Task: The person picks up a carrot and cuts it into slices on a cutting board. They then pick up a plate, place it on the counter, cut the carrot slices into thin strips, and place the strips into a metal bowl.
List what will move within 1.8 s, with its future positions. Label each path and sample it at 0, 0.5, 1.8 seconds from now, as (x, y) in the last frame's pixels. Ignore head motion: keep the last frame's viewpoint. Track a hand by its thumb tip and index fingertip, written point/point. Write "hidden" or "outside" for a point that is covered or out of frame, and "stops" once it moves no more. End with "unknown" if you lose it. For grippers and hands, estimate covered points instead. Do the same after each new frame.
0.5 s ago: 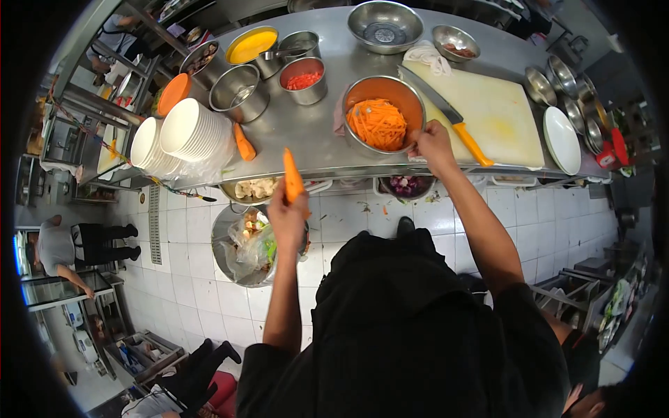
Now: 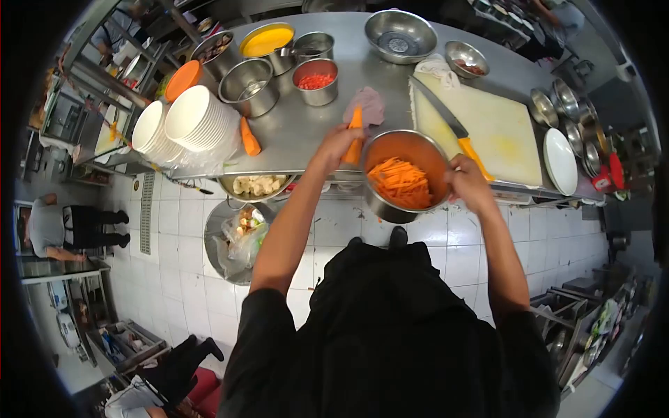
peeled carrot: (354, 136) (341, 94) (475, 157)
metal bowl of carrot strips: (406, 175) (377, 114) (377, 114)
knife with yellow-orange handle: (454, 124) (454, 124) (490, 152)
left hand: (364, 134)/(364, 130) (357, 112)/(354, 90) (470, 169)/(473, 149)
right hand: (446, 171)/(449, 171) (438, 139)/(450, 134) (503, 165)/(498, 161)

